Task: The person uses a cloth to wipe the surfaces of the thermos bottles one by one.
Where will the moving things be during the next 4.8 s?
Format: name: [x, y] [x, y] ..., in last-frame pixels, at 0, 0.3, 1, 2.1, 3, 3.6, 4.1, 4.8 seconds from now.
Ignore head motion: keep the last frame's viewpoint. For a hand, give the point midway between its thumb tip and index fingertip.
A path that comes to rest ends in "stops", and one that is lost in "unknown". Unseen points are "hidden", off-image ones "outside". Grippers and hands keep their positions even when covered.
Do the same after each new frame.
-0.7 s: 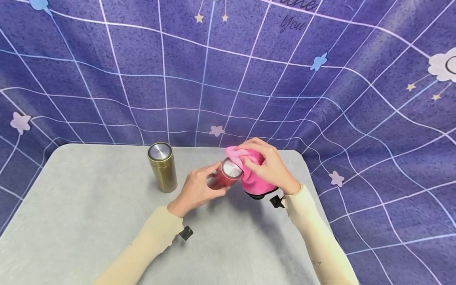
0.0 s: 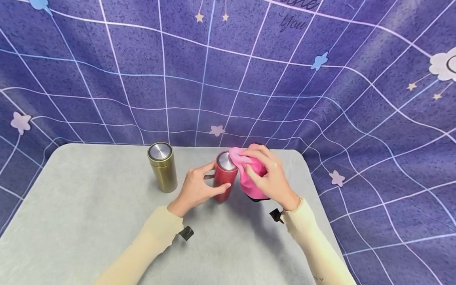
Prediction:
red thermos bottle: [224, 177] [223, 176] [220, 181] [224, 176] [226, 176] [225, 177] [219, 171] [217, 167]
pink cloth with black edge: [250, 173] [248, 170] [253, 164] [250, 176] [249, 183] [246, 188] [249, 201] [240, 207]
left hand: [222, 173] [221, 172] [221, 173] [222, 179] [222, 176] [222, 174] [215, 171] [212, 167]
right hand: [238, 160] [233, 166] [216, 170] [221, 159] [237, 155] [241, 164] [249, 176] [244, 183]

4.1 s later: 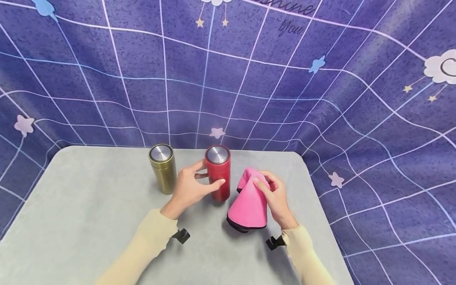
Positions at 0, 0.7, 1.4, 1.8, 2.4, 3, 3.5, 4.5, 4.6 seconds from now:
red thermos bottle: [219, 173] [217, 168] [221, 168] [220, 167] [221, 163] [219, 164] [221, 168] stops
pink cloth with black edge: [249, 203] [240, 208] [236, 209] [232, 212] [227, 218] [234, 217] [239, 207] [239, 213] [239, 215]
right hand: [249, 177] [244, 184] [239, 181] [238, 179] [230, 192] [237, 190] [237, 182] stops

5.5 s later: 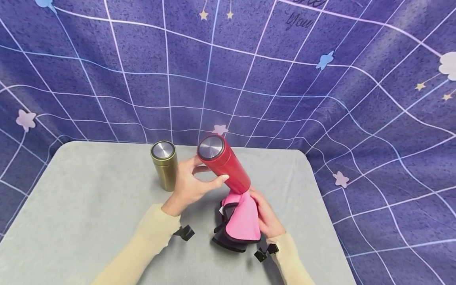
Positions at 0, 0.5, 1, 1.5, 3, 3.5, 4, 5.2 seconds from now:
red thermos bottle: [224, 164] [226, 165] [228, 164] [235, 166] [249, 168] stops
pink cloth with black edge: [239, 221] [243, 216] [248, 212] [268, 208] [286, 199] [282, 201] [263, 214] [208, 195]
left hand: [217, 168] [220, 168] [222, 168] [230, 166] [244, 165] [235, 173] [200, 191] [151, 159]
right hand: [240, 188] [245, 187] [250, 185] [272, 184] [290, 174] [288, 177] [265, 189] [203, 169]

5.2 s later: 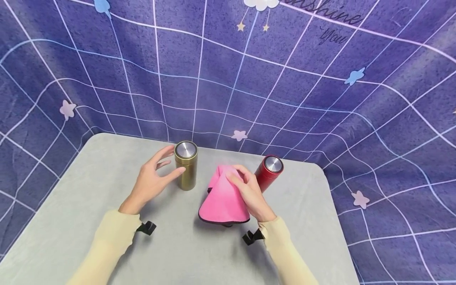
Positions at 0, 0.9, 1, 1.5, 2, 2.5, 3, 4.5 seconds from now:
pink cloth with black edge: [224, 198] [215, 182] [216, 182] [214, 184] [215, 184] [211, 183] [213, 185] [217, 196]
left hand: [174, 157] [179, 153] [180, 153] [180, 155] [179, 158] [181, 159] [184, 157] [185, 156]
right hand: [222, 172] [213, 159] [211, 159] [207, 160] [208, 162] [202, 161] [204, 161] [207, 173]

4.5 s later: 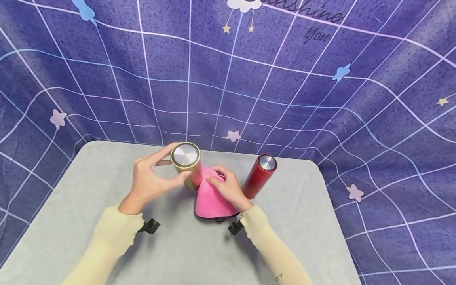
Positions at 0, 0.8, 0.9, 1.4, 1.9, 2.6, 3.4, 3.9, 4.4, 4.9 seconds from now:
pink cloth with black edge: [213, 197] [211, 189] [211, 187] [210, 182] [215, 182] [214, 178] [220, 180] [220, 189] [216, 199] [216, 196]
left hand: [178, 159] [179, 160] [180, 160] [181, 159] [183, 164] [183, 153] [187, 153] stops
right hand: [202, 175] [202, 165] [201, 163] [201, 161] [204, 158] [197, 171] [192, 191] [190, 201] [192, 206] [192, 201]

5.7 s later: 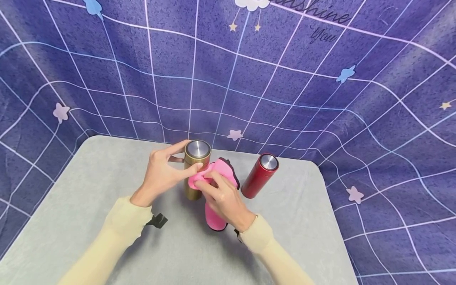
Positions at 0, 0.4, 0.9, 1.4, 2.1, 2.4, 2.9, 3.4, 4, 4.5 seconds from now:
gold thermos bottle: [196, 167] [195, 171] [195, 170] [202, 175] [204, 179] [204, 181] [205, 183] [206, 184] [206, 185] [205, 188]
pink cloth with black edge: [217, 188] [218, 189] [219, 185] [222, 184] [225, 190] [225, 195] [225, 202] [224, 206] stops
left hand: [191, 154] [191, 155] [189, 158] [196, 166] [197, 170] [197, 171] [199, 173] [199, 173] [200, 174] [201, 178]
right hand: [195, 186] [197, 182] [210, 167] [211, 153] [203, 157] [200, 161] [201, 170] [199, 167] [201, 168] [198, 170]

